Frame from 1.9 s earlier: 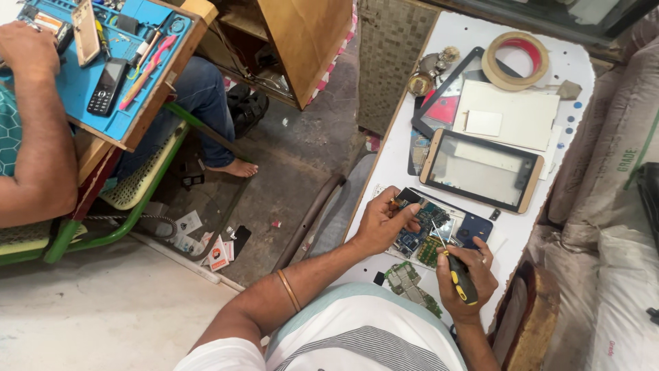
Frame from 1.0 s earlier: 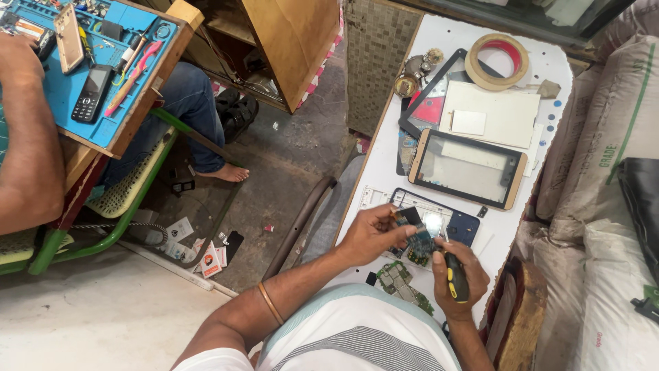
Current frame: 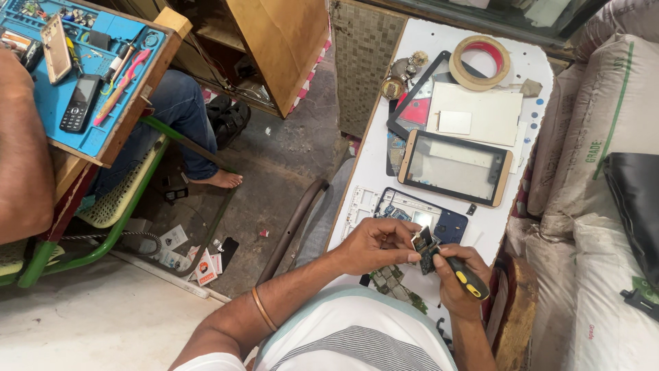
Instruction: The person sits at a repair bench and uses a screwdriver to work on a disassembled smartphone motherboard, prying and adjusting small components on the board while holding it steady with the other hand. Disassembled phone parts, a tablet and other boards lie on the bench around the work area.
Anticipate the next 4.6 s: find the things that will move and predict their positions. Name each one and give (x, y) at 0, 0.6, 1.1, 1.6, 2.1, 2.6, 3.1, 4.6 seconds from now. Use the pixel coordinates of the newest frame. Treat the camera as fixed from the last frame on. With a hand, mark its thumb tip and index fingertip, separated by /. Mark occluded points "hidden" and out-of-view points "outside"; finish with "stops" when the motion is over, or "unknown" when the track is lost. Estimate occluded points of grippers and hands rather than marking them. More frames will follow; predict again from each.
left hand: (412, 258)/(410, 250) (412, 259)/(413, 241) (412, 260)/(422, 229) (411, 254)/(423, 228) (408, 235)/(417, 223) (412, 242)/(423, 229) (415, 250)/(417, 239) (412, 244)/(416, 238)

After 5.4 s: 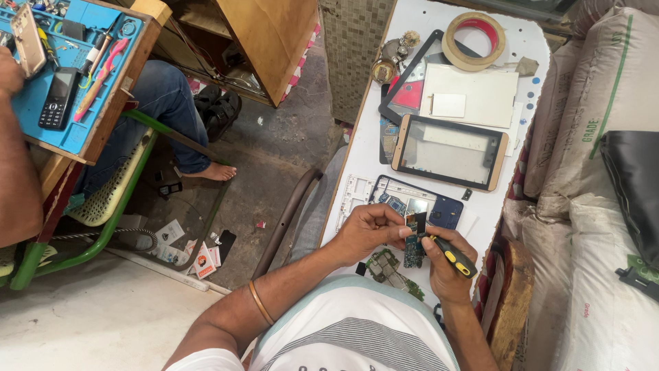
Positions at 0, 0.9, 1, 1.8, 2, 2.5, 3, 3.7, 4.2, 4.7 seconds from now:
blue phone motherboard: (415, 241) (412, 237) (412, 237) (400, 213) stops
left hand: (403, 231)/(404, 228) (401, 224)/(409, 204) (400, 224)/(408, 204) (384, 201)/(384, 184) (384, 201)/(384, 183) (388, 204)/(389, 187) (389, 206)/(389, 188) (390, 208)/(389, 190) stops
right hand: (427, 242)/(429, 229) (425, 239)/(429, 229) (425, 240)/(427, 230) (410, 248)/(419, 232) (413, 246)/(420, 231) (417, 243)/(423, 229) (421, 239)/(425, 228) stops

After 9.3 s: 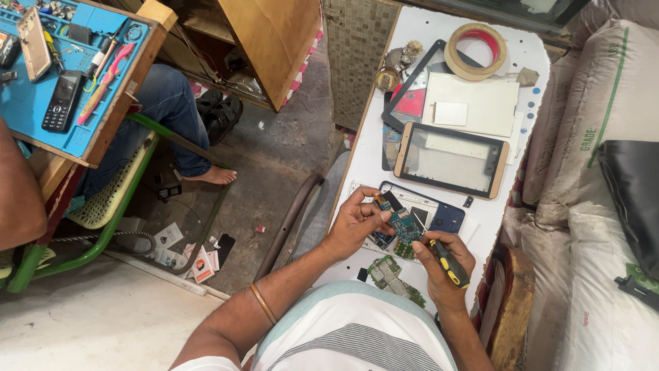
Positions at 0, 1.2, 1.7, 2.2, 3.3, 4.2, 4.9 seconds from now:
blue phone motherboard: (401, 218) (402, 217) (400, 216) (402, 213) (408, 232) stops
left hand: (385, 214)/(383, 198) (386, 211)/(392, 191) (385, 214)/(391, 185) (388, 214)/(390, 179) (398, 226)/(407, 202) (397, 222)/(406, 199) (398, 217)/(405, 206)

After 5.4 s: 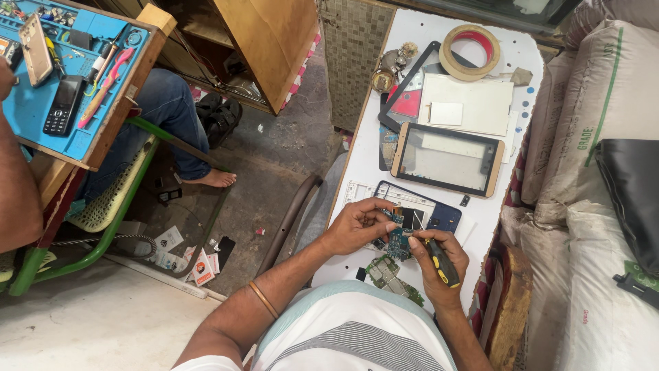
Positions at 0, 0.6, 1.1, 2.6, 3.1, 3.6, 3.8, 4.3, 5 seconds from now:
blue phone motherboard: (399, 235) (400, 237) (400, 237) (402, 238) (391, 213) (394, 213) (393, 214) (397, 234) (411, 237)
black and yellow screwdriver: (439, 260) (438, 262) (438, 262) (439, 262) (453, 278) (460, 289) (455, 284) (442, 285) (447, 284)
left hand: (393, 225)/(401, 209) (395, 226)/(401, 213) (393, 226)/(399, 213) (398, 227)/(404, 218) (383, 204)/(383, 194) (385, 208)/(386, 197) (383, 209)/(383, 190) (387, 225)/(396, 200) (401, 234)/(403, 201)
right hand: (413, 242)/(419, 234) (413, 246)/(419, 237) (414, 245)/(419, 237) (414, 245)/(420, 237) (443, 266)/(437, 249) (430, 276)/(433, 266) (429, 258)/(438, 256) (415, 261)/(423, 248) (419, 256)/(434, 249)

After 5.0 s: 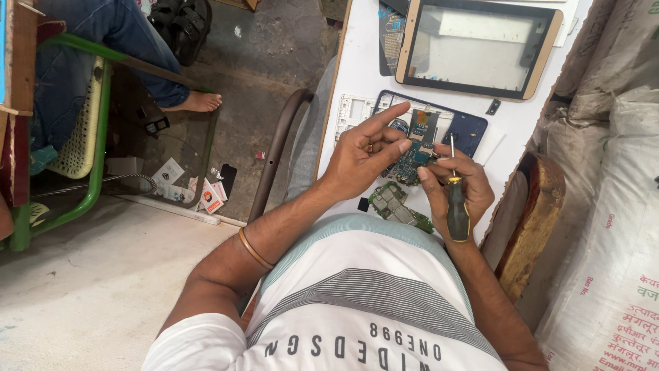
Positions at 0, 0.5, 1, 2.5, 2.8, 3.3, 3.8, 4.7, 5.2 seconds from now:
blue phone motherboard: (415, 150) (414, 154) (415, 150) (416, 150) (416, 150) (415, 149) (416, 151) (421, 163) (430, 165)
black and yellow screwdriver: (456, 201) (456, 202) (456, 201) (460, 198) (462, 198) (463, 198) (464, 200) (468, 198) (480, 195)
left hand: (402, 148)/(405, 105) (403, 152)/(410, 128) (402, 154)/(408, 137) (402, 150)/(407, 121) (400, 149)/(405, 120) (399, 146)/(405, 119) (400, 149)/(406, 121) (406, 162)/(416, 133) (412, 174)/(422, 140)
right hand: (424, 171)/(442, 162) (425, 172)/(441, 164) (423, 173)/(439, 164) (425, 169)/(441, 161) (428, 172)/(442, 163) (429, 170)/(443, 163) (430, 172)/(445, 163) (437, 171)/(451, 169) (445, 171)/(460, 168)

